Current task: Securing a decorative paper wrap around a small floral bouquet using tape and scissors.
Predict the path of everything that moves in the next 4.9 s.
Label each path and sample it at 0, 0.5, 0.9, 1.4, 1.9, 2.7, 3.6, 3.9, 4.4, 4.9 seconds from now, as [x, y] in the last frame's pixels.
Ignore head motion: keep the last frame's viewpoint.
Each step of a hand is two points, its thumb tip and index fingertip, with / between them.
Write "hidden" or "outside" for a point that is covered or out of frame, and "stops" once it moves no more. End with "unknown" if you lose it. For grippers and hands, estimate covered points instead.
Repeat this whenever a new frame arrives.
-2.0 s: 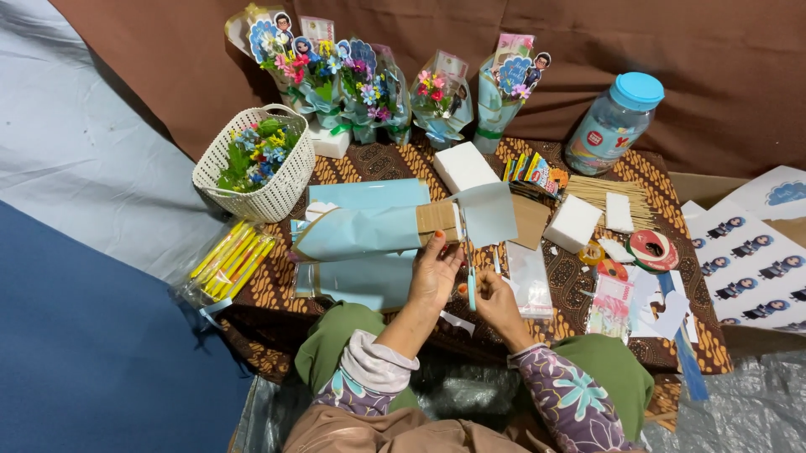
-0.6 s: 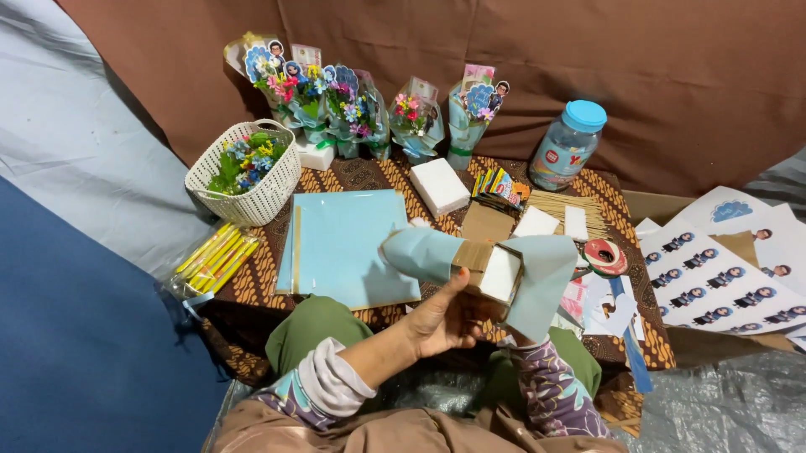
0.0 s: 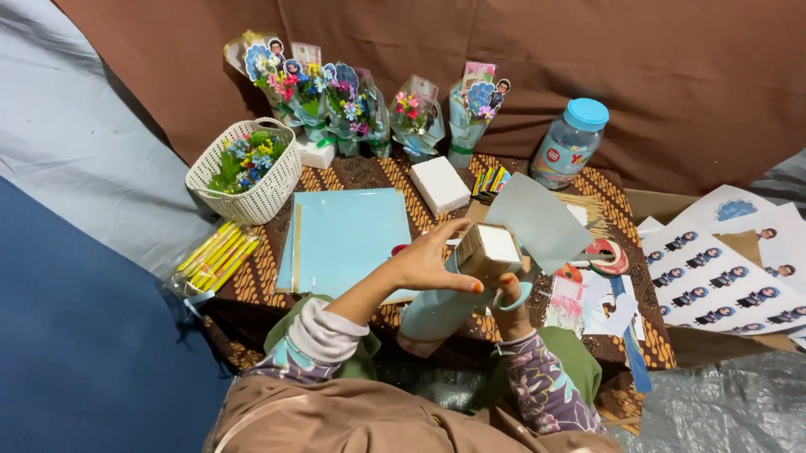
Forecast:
small bouquet wrapped in light blue paper: [451, 296] [413, 259] [404, 263] [401, 278] [399, 285] stops
scissors with light blue handles: [514, 289] [549, 276] [496, 310] [491, 304] [491, 299] [489, 299] [492, 299] [494, 298] stops
small light blue paper piece: [539, 221] [501, 190] [503, 219] [512, 252] [515, 256] [513, 257] [514, 258] [518, 257] stops
left hand: [479, 291]/[467, 223] [464, 249]/[447, 207] [447, 262]/[438, 217] [452, 286]/[452, 239] [457, 295]/[456, 244] [454, 296]/[453, 247] [452, 295]/[450, 245] [448, 299]/[447, 254] [447, 296]/[448, 257] [442, 296]/[451, 256]
right hand: [508, 276]/[507, 249] [521, 300]/[526, 281] [493, 336]/[495, 329] [482, 324]/[489, 324] [484, 320]/[490, 318] [480, 321]/[490, 322] [478, 320]/[493, 324] [484, 322]/[499, 323] [485, 324]/[501, 325] [487, 326]/[508, 326]

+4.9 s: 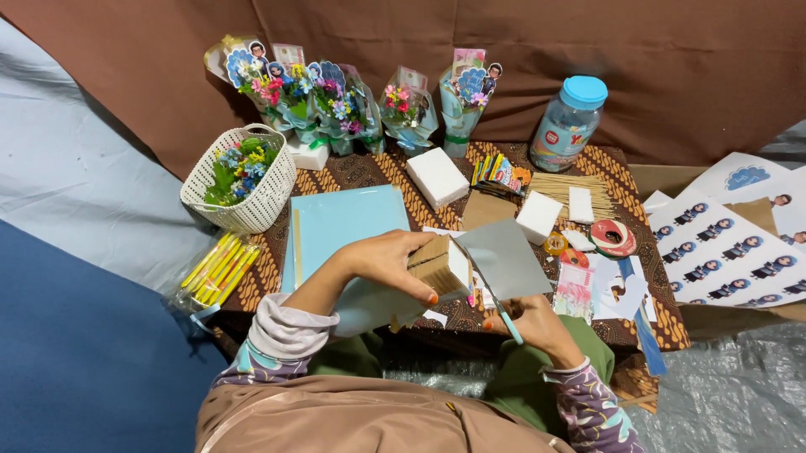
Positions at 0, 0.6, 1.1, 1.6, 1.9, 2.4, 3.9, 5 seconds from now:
small bouquet wrapped in light blue paper: [382, 292] [382, 292] [383, 291] [387, 275] [391, 271] [397, 259] [369, 195] [404, 183]
scissors with light blue handles: [494, 298] [496, 298] [496, 298] [498, 286] [500, 283] [501, 270] [514, 265] [506, 265]
small light blue paper piece: [506, 259] [506, 264] [508, 267] [511, 259] [515, 254] [472, 257] stops
left hand: [429, 301]/[439, 258] [430, 304]/[447, 251] [433, 303]/[449, 258] [438, 284]/[449, 247] [442, 280]/[457, 244] [447, 271]/[460, 237] [437, 227]/[446, 224] [442, 287]/[414, 248]
right hand: [482, 325]/[503, 324] [485, 324]/[509, 323] [485, 322]/[507, 322] [485, 309]/[509, 313] [479, 300]/[504, 292] [486, 295]/[509, 299] [527, 285]/[542, 270] [443, 279]/[455, 254]

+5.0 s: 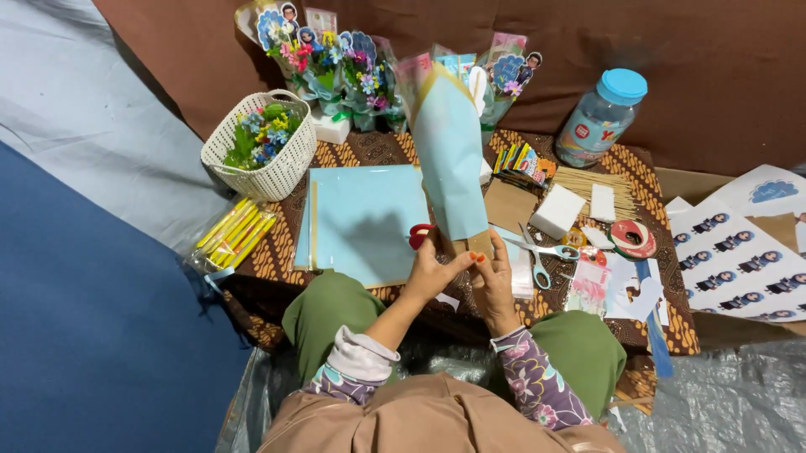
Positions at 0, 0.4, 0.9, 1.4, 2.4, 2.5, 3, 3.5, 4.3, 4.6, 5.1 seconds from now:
small bouquet wrapped in light blue paper: [450, 154] [417, 181] [410, 195] [416, 187] [437, 180] [436, 180] [425, 167] [412, 166] [427, 176] [418, 181] [404, 198]
small light blue paper piece: [506, 239] [506, 239] [480, 236] [501, 221] [455, 261] [454, 261] [460, 254] [461, 256] [490, 280] [480, 276] [480, 276]
left hand: [478, 263]/[450, 222] [439, 254]/[428, 247] [433, 254]/[418, 251] [427, 256]/[424, 246] [434, 256]/[426, 237] [435, 259]/[426, 238] [443, 262]/[421, 231] [447, 253]/[415, 225] [434, 254]/[401, 233] [429, 260]/[404, 240] [421, 285]/[403, 257]
right hand: [478, 255]/[490, 231] [460, 282]/[469, 257] [485, 232]/[473, 222] [516, 220]/[518, 215] [475, 257]/[480, 260] [473, 258]/[479, 260] [473, 263]/[488, 260] [464, 274]/[470, 270] [510, 264]/[504, 251] [518, 258]/[519, 239] [498, 266]/[517, 263]

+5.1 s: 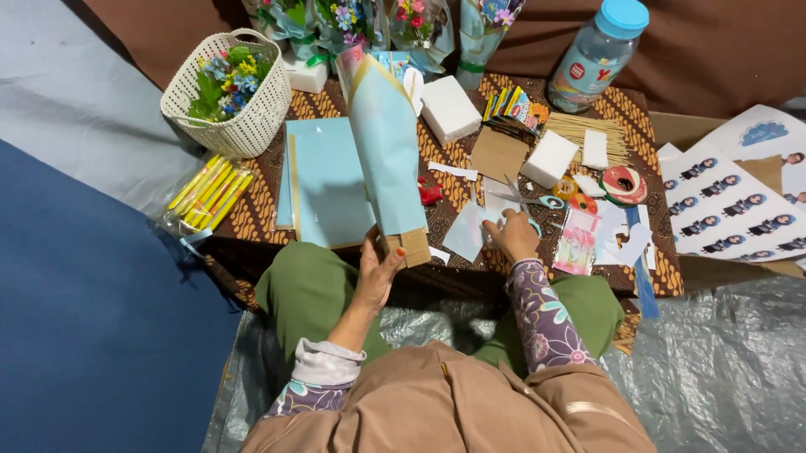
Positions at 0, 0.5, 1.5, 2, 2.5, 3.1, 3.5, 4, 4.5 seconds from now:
small bouquet wrapped in light blue paper: [387, 154] [402, 152] [465, 67] [506, 86] [505, 82] [509, 78] [504, 84] [495, 80] [459, 78]
small light blue paper piece: [469, 232] [479, 224] [502, 185] [479, 179] [475, 185] [472, 188] [468, 187] [470, 185] [522, 177]
left hand: [408, 247]/[387, 218] [420, 250]/[401, 220] [464, 163]/[431, 138] [474, 177]/[452, 141] [477, 194]/[456, 148] [456, 182]/[455, 150] [475, 192]/[454, 142] [462, 174]/[452, 136] [448, 165]/[433, 134]
right hand: [487, 223]/[507, 219] [498, 218]/[506, 222] [510, 180]/[518, 151] [488, 166]/[488, 161] [475, 170]/[493, 156] [480, 182]/[501, 162] [478, 184]/[499, 165] [477, 182]/[496, 166] [542, 160]/[540, 156]

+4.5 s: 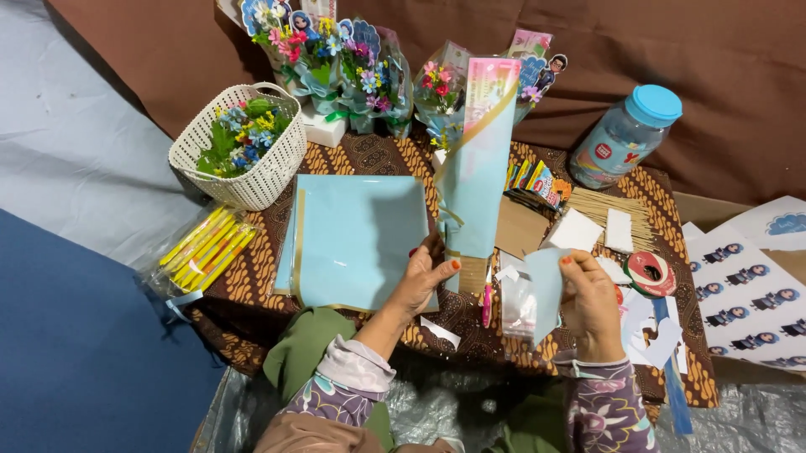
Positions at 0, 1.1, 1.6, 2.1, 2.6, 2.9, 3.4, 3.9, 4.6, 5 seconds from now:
small bouquet wrapped in light blue paper: [477, 174] [456, 185] [448, 183] [452, 184] [451, 180] [453, 186] [447, 186] [441, 183] [429, 174] [461, 187]
small light blue paper piece: [544, 289] [509, 254] [505, 254] [476, 272] [471, 291] [467, 292] [447, 290] [412, 283] [476, 257] [468, 281]
left hand: [462, 264]/[446, 225] [487, 278]/[446, 241] [479, 270]/[440, 241] [468, 273]/[442, 237] [446, 280]/[457, 239] [441, 277]/[460, 240] [425, 268]/[455, 234] [394, 250]/[455, 237] [442, 255]/[417, 223] [462, 277]/[437, 235]
right hand: [563, 264]/[560, 258] [537, 260]/[543, 259] [534, 259]/[547, 258] [505, 269]/[506, 236] [469, 301]/[494, 252] [464, 311]/[492, 256] [449, 335]/[481, 268] [480, 339]/[497, 285] [475, 353]/[484, 319] [482, 281]/[493, 246]

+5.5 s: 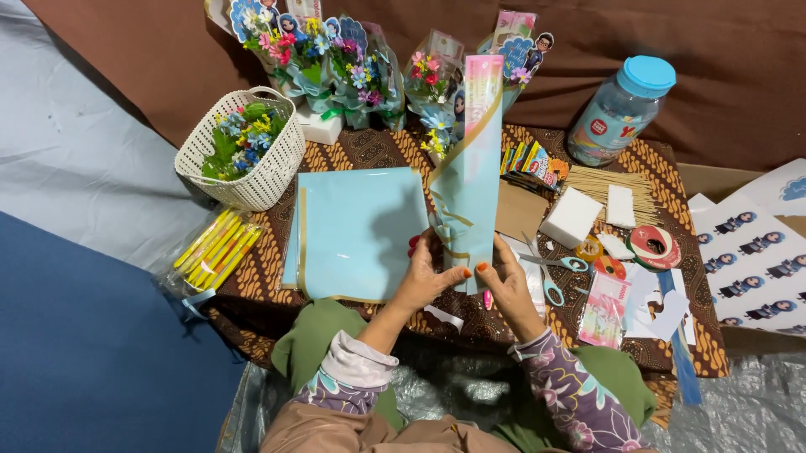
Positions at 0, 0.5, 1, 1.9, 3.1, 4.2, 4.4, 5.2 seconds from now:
small bouquet wrapped in light blue paper: [470, 176] [509, 188] [487, 196] [470, 183] [480, 173] [456, 167] [444, 175] [442, 176]
small light blue paper piece: [472, 271] [492, 274] [487, 289] [469, 264] [474, 259] [463, 250] [456, 257] [457, 264]
left hand: [476, 274]/[449, 223] [465, 264]/[455, 224] [480, 282]/[479, 253] [469, 252]/[450, 226] [469, 257]/[454, 224] [450, 244]/[441, 221] [463, 239]/[446, 217] [445, 244]/[451, 238]
right hand: [481, 264]/[487, 230] [522, 264]/[503, 230] [511, 271]/[495, 252] [478, 263]/[491, 232] [486, 259]/[493, 228] [464, 261]/[486, 226] [440, 279]/[472, 236] [450, 308]/[468, 246]

